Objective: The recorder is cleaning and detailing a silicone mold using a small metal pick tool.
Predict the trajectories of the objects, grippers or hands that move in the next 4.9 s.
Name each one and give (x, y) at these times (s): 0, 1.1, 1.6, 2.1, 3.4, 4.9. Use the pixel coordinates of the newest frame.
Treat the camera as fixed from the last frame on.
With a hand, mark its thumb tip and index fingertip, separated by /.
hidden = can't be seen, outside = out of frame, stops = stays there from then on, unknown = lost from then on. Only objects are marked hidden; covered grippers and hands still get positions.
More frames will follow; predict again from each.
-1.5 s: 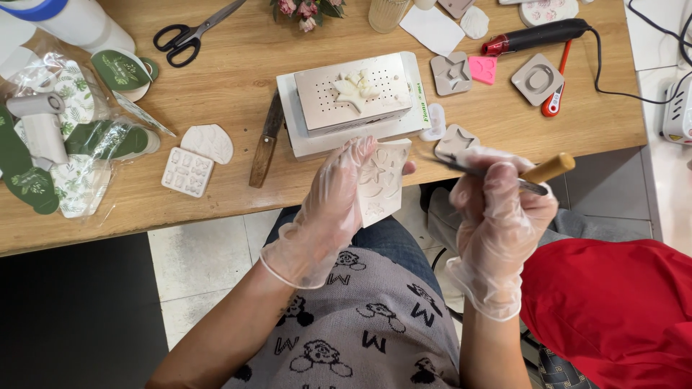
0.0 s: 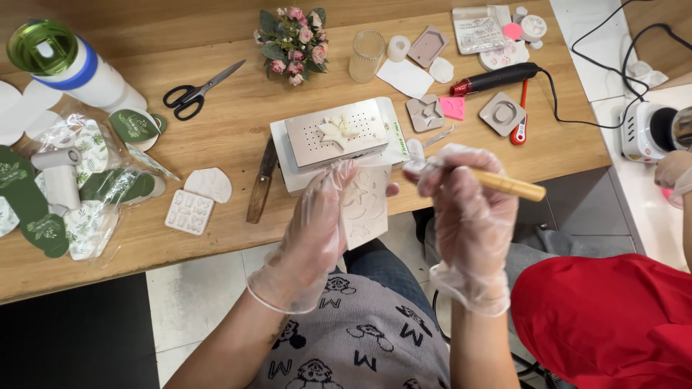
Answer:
beige silicone mold with seashell cavities: (364, 205) (372, 206) (371, 206) (373, 206) (371, 206) (349, 216)
metal pick tool with wooden handle: (481, 178) (466, 182) (464, 182) (465, 183) (455, 184) (379, 193)
left hand: (352, 166)/(378, 161) (359, 170)/(378, 176) (355, 161)/(368, 166) (358, 187)/(370, 173) (352, 189)/(362, 165) (341, 200)/(350, 163)
right hand: (462, 182)/(454, 159) (445, 174)/(447, 181) (442, 173)/(444, 178) (445, 178)/(446, 181) (432, 173)/(430, 184) (343, 188)/(357, 184)

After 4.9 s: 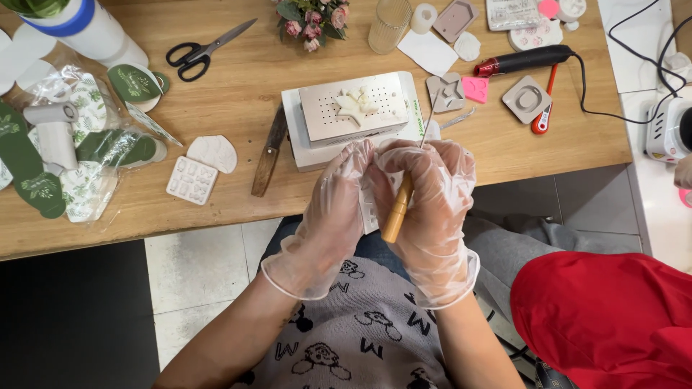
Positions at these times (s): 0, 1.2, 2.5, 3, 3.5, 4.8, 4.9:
beige silicone mold with seashell cavities: (369, 203) (325, 171) (384, 186) (401, 185) (411, 193) (394, 150) (396, 151)
metal pick tool with wooden handle: (408, 182) (404, 80) (462, 170) (487, 181) (500, 193) (475, 210) (477, 212)
left hand: (359, 184)/(371, 146) (308, 133)/(319, 139) (344, 145)/(359, 136) (376, 202)/(395, 175) (386, 211)/(404, 181) (385, 207)/(375, 135) (389, 208)/(376, 133)
right hand: (367, 173)/(385, 171) (398, 82)/(396, 79) (429, 148)/(428, 142) (460, 152)/(448, 158) (469, 161)/(453, 172) (449, 206)/(426, 189) (450, 208)/(430, 189)

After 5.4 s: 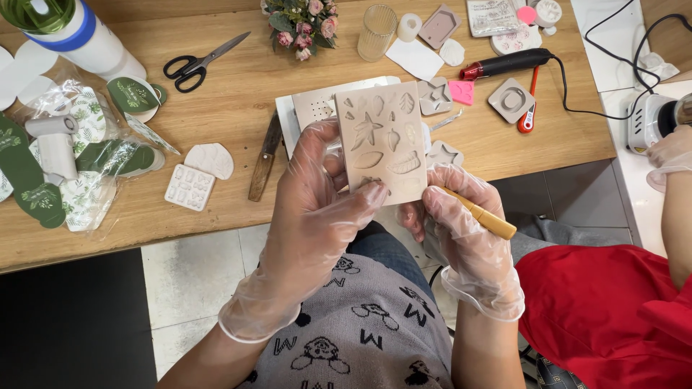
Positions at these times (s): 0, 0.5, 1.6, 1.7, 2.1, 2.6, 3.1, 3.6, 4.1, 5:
beige silicone mold with seashell cavities: (382, 145) (381, 146) (381, 143) (382, 143) (389, 145) (384, 164) (393, 212) (397, 227) (391, 226) (387, 219)
metal pick tool with wooden handle: (458, 200) (456, 200) (456, 202) (456, 201) (466, 202) (454, 210) (519, 182) (465, 178) (459, 181) (469, 179)
left hand: (378, 198)/(361, 127) (377, 195)/(365, 130) (385, 209)/(377, 143) (384, 210)/(378, 140) (377, 203)/(388, 150) (372, 196)/(378, 163) (390, 195)/(400, 189) (401, 209)/(380, 226) (403, 188)/(399, 208) (379, 170)/(380, 188)
right hand: (433, 198)/(417, 183) (430, 199)/(413, 183) (425, 196)/(410, 178) (426, 196)/(409, 179) (436, 193)/(422, 180) (430, 212)/(415, 200) (501, 165)/(474, 137) (436, 195)/(436, 171) (427, 200)/(430, 174) (441, 178)/(434, 161)

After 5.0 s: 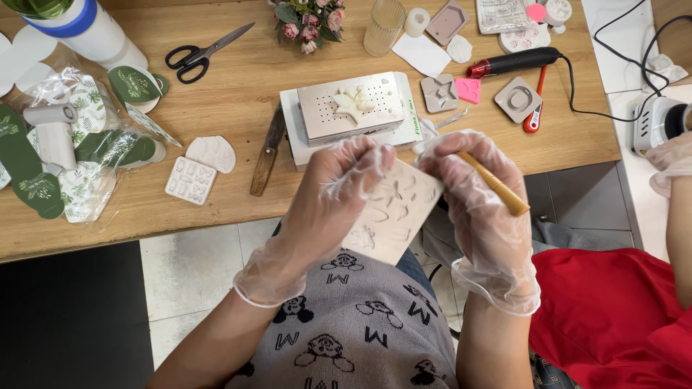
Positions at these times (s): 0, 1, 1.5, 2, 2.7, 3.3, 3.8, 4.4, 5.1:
beige silicone mold with seashell cavities: (394, 210) (389, 163) (365, 167) (368, 165) (374, 154) (387, 171) (386, 171) (375, 160) (380, 158)
metal pick tool with wooden handle: (479, 171) (457, 184) (442, 192) (455, 197) (460, 198) (460, 189) (457, 192) (476, 199) (457, 205)
left hand: (387, 160)/(388, 178) (387, 178)/(379, 147) (390, 177)/(368, 148) (401, 173)/(373, 150) (408, 201)/(398, 167) (411, 219)/(410, 191) (415, 218)/(405, 192) (403, 204)/(395, 176) (401, 208)/(402, 183)
right hand: (450, 170)/(443, 153) (434, 203)/(421, 158) (412, 198)/(401, 182) (420, 199)/(408, 191) (424, 194)/(418, 199) (430, 194)/(427, 200) (425, 196)/(424, 197) (444, 191)/(426, 191) (422, 211)/(424, 200)

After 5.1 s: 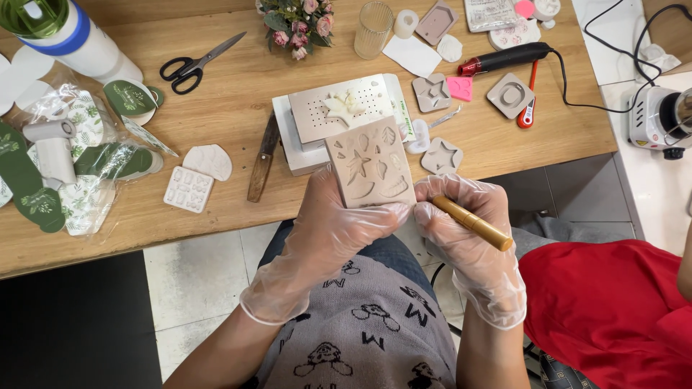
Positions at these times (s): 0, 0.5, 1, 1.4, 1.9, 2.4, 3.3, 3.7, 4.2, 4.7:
beige silicone mold with seashell cavities: (371, 165) (372, 168) (374, 168) (373, 168) (373, 167) (363, 163) (356, 154) stops
metal pick tool with wooden handle: (450, 209) (447, 201) (443, 200) (445, 200) (446, 204) (443, 190) (504, 216) (508, 221) (503, 218) (499, 201)
left hand: (393, 214)/(393, 190) (395, 209)/(394, 191) (394, 211)/(394, 189) (396, 214)/(395, 185) (400, 210)/(393, 177) (390, 198)/(381, 166) (391, 212)/(365, 166) (387, 215)/(363, 165) (383, 198)/(365, 164) (382, 192)/(376, 159)
right hand: (416, 215)/(417, 205) (414, 214)/(410, 205) (407, 208)/(409, 199) (408, 209)/(409, 202) (411, 208)/(415, 201) (418, 195)/(412, 186) (489, 196)/(465, 197) (501, 197)/(466, 212) (495, 194)/(464, 208) (500, 182)/(468, 190)

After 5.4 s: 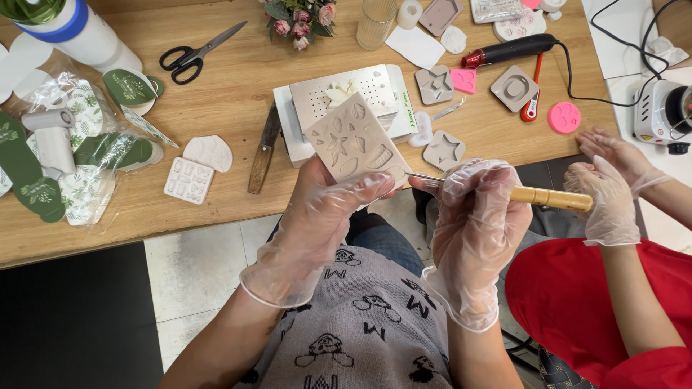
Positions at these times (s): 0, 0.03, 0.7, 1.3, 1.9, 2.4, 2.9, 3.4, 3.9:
metal pick tool with wooden handle: (504, 192) (504, 192) (504, 194) (503, 190) (501, 190) (500, 191) (497, 193) (499, 189) (531, 195)
left hand: (382, 186)/(379, 155) (383, 186)/(380, 155) (385, 183)/(385, 156) (384, 183)/(384, 161) (383, 183)/(382, 154) (385, 182)/(384, 159) (386, 187)/(386, 164) (383, 192)/(387, 169) (380, 189)/(377, 162)
right hand: (506, 173)/(476, 185) (508, 173)/(476, 185) (507, 173)/(475, 188) (506, 172)/(481, 183) (503, 172)/(477, 179) (499, 171)/(475, 180) (494, 174)/(467, 184) (499, 169)/(472, 184) (524, 169)/(499, 173)

